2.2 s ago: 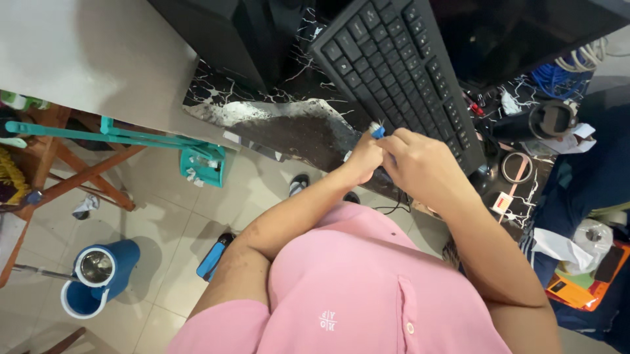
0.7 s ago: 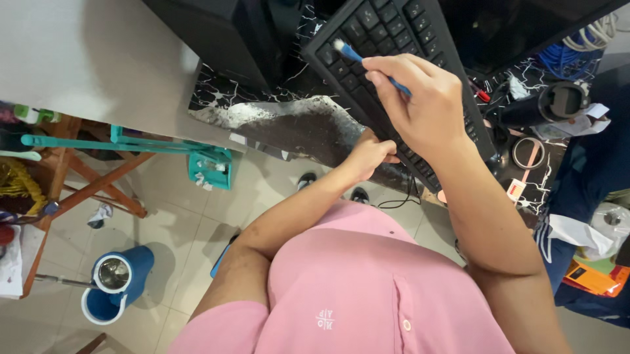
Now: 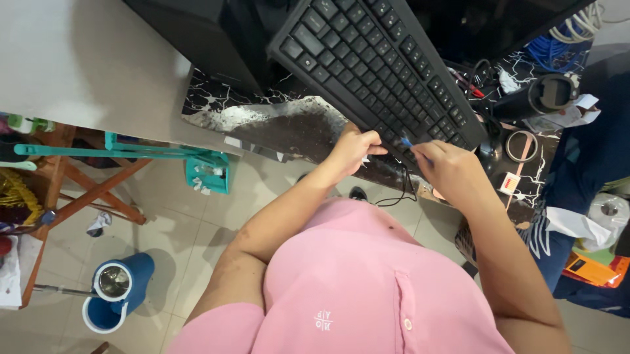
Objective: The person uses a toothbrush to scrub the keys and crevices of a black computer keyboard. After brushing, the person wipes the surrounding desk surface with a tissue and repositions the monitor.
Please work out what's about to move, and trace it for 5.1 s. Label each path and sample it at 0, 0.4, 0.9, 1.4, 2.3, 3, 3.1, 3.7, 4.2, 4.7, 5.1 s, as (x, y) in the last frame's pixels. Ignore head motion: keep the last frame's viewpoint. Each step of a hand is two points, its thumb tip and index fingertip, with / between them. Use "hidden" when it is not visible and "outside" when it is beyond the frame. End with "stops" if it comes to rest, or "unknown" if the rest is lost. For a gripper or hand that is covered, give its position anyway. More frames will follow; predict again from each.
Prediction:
black computer keyboard: (376, 74) (374, 78) (384, 80) (375, 80) (370, 85) (360, 78) (353, 74) (346, 68) (290, 52) (288, 80) (282, 90)
small blue brush: (413, 148) (445, 121) (386, 77) (431, 112) (392, 146) (384, 140) (397, 138) (438, 127) (451, 152) (423, 119) (423, 119)
left hand: (378, 136)/(383, 123) (379, 139)/(383, 131) (386, 147)/(393, 130) (382, 137)/(386, 127) (365, 139)/(375, 130) (356, 134)/(365, 135) (353, 131)/(358, 134) (348, 121)/(351, 117) (319, 99)/(325, 93) (324, 120)/(318, 97) (317, 127)/(312, 107)
right hand: (418, 157)/(417, 151) (430, 127)/(430, 113) (378, 78)/(379, 73) (420, 116)/(419, 110) (388, 156)/(389, 143) (381, 148)/(377, 137) (396, 146)/(391, 138) (424, 138)/(421, 132) (428, 168)/(439, 173) (407, 142)/(420, 130) (430, 133)/(431, 124)

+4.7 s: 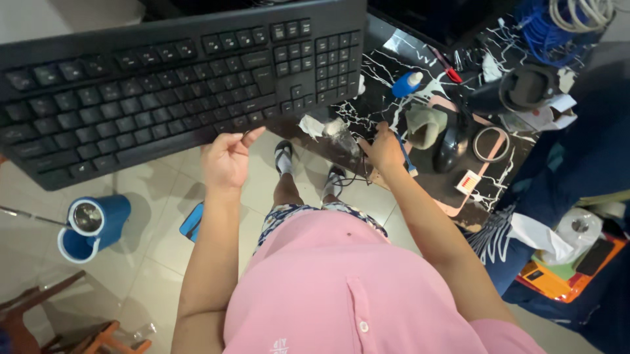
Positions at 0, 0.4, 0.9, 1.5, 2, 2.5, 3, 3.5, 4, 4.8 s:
black computer keyboard: (187, 90) (183, 100) (110, 84) (181, 107) (316, 174) (494, 296) (527, 307) (586, 301) (624, 340) outside
left hand: (235, 136)/(229, 108) (228, 144)/(223, 119) (204, 131)/(196, 94) (226, 157)/(232, 142) (307, 215)/(324, 202) (439, 321)/(459, 310) (481, 315)/(500, 302) (510, 244)/(531, 231) (491, 214)/(505, 208) (532, 260)/(544, 253)
right hand: (364, 141)/(380, 128) (386, 135)/(390, 125) (421, 148)/(420, 132) (420, 212)/(425, 197) (460, 255)/(463, 244) outside outside outside outside (628, 338)/(622, 338)

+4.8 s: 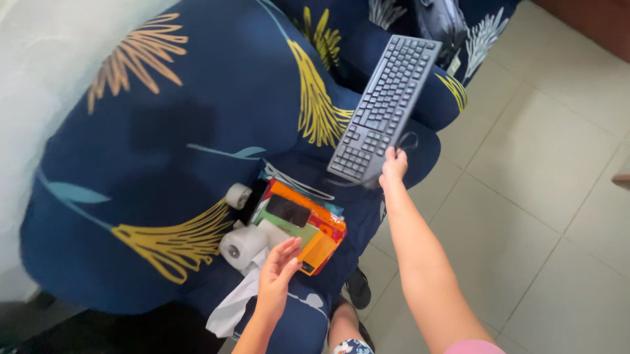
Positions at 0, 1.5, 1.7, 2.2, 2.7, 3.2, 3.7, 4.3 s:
black computer keyboard: (386, 108) (377, 159) (377, 159) hidden hidden hidden hidden hidden
left hand: (294, 262)/(293, 241) outside/(252, 349) outside outside outside outside outside outside
right hand: (389, 141)/(390, 142) (310, 272)/(304, 267) (263, 341)/(256, 337) outside outside outside outside outside

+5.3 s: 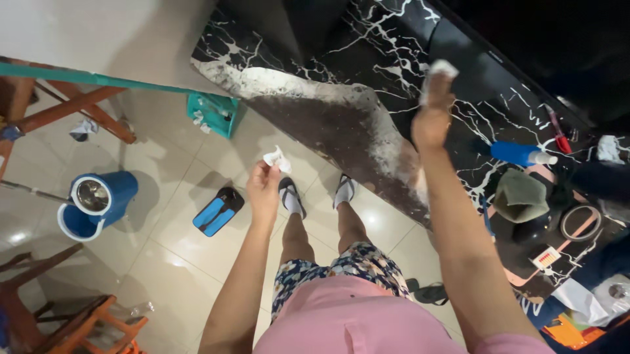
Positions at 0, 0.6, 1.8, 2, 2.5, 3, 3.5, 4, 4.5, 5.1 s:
larger white tissue: (440, 75) (356, 38) (427, 87) (345, 109) (382, 164) (398, 111) (313, 122) (301, 125) (307, 148) (380, 161)
smaller crumpled white tissue: (277, 159) (255, 181) (268, 196) (266, 196) (273, 191) (251, 207) (246, 209) (248, 208) (247, 208) (286, 182)
left hand: (276, 167)/(276, 160) (254, 187)/(254, 179) (264, 199)/(262, 199) (265, 200)/(264, 201) (272, 195)/(270, 194) (250, 208)/(248, 209) (245, 212)/(244, 212) (248, 211)/(246, 211) (246, 210)/(245, 209) (285, 183)/(284, 180)
right hand: (427, 104)/(433, 77) (358, 84)/(355, 49) (420, 117)/(427, 89) (363, 127)/(358, 105) (378, 192)/(385, 163) (403, 134)/(402, 106) (313, 150)/(306, 124) (300, 153)/(296, 133) (317, 170)/(306, 157) (394, 167)/(390, 152)

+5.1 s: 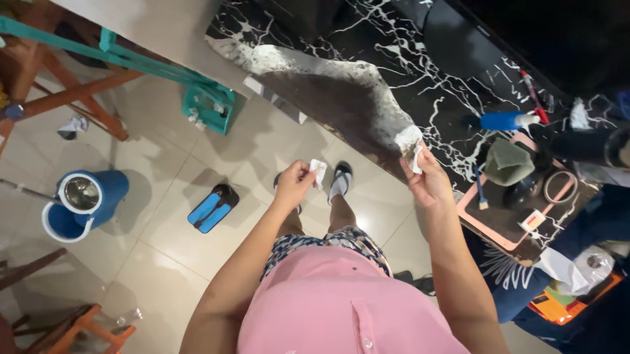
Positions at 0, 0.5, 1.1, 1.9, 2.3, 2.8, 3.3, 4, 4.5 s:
larger white tissue: (411, 146) (388, 147) (245, 161) (171, 139) (135, 110) hidden hidden hidden hidden
smaller crumpled white tissue: (317, 171) (331, 167) (218, 207) (164, 225) (153, 215) (145, 195) (145, 187) (236, 196) (407, 166)
left hand: (315, 173)/(312, 170) (327, 169)/(327, 169) (215, 212)/(214, 212) (163, 229)/(163, 230) (153, 217)/(155, 219) (143, 200)/(144, 198) (143, 194)/(142, 185) (236, 204)/(231, 197) (334, 207)/(337, 189)
right hand: (422, 152)/(416, 140) (420, 141)/(394, 139) (264, 160)/(252, 153) (176, 128)/(166, 132) (173, 118)/(181, 116) (174, 151)/(170, 142) (156, 186)/(158, 183) (239, 203)/(240, 189) (411, 174)/(412, 173)

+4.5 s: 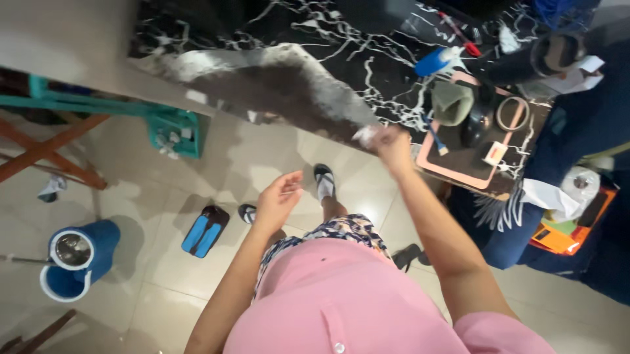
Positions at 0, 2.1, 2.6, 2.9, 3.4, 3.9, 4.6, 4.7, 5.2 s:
smaller crumpled white tissue: (365, 135) (411, 140) (386, 109) (329, 115) (357, 70) (320, 21) (264, 9) (215, 83) (255, 90)
left hand: (299, 193)/(298, 174) (275, 193)/(275, 177) (246, 205)/(244, 188) (241, 208)/(239, 192) (239, 215)/(237, 201) (236, 223)/(230, 210) (235, 220)/(227, 207) (237, 216)/(230, 204) (250, 213)/(244, 199)
right hand: (371, 141)/(372, 140) (411, 143)/(412, 136) (405, 117)/(396, 114) (347, 109)/(339, 101) (348, 71)/(353, 68) (314, 18)/(310, 9) (266, 25)/(264, 19) (224, 83)/(220, 79) (268, 90)/(255, 80)

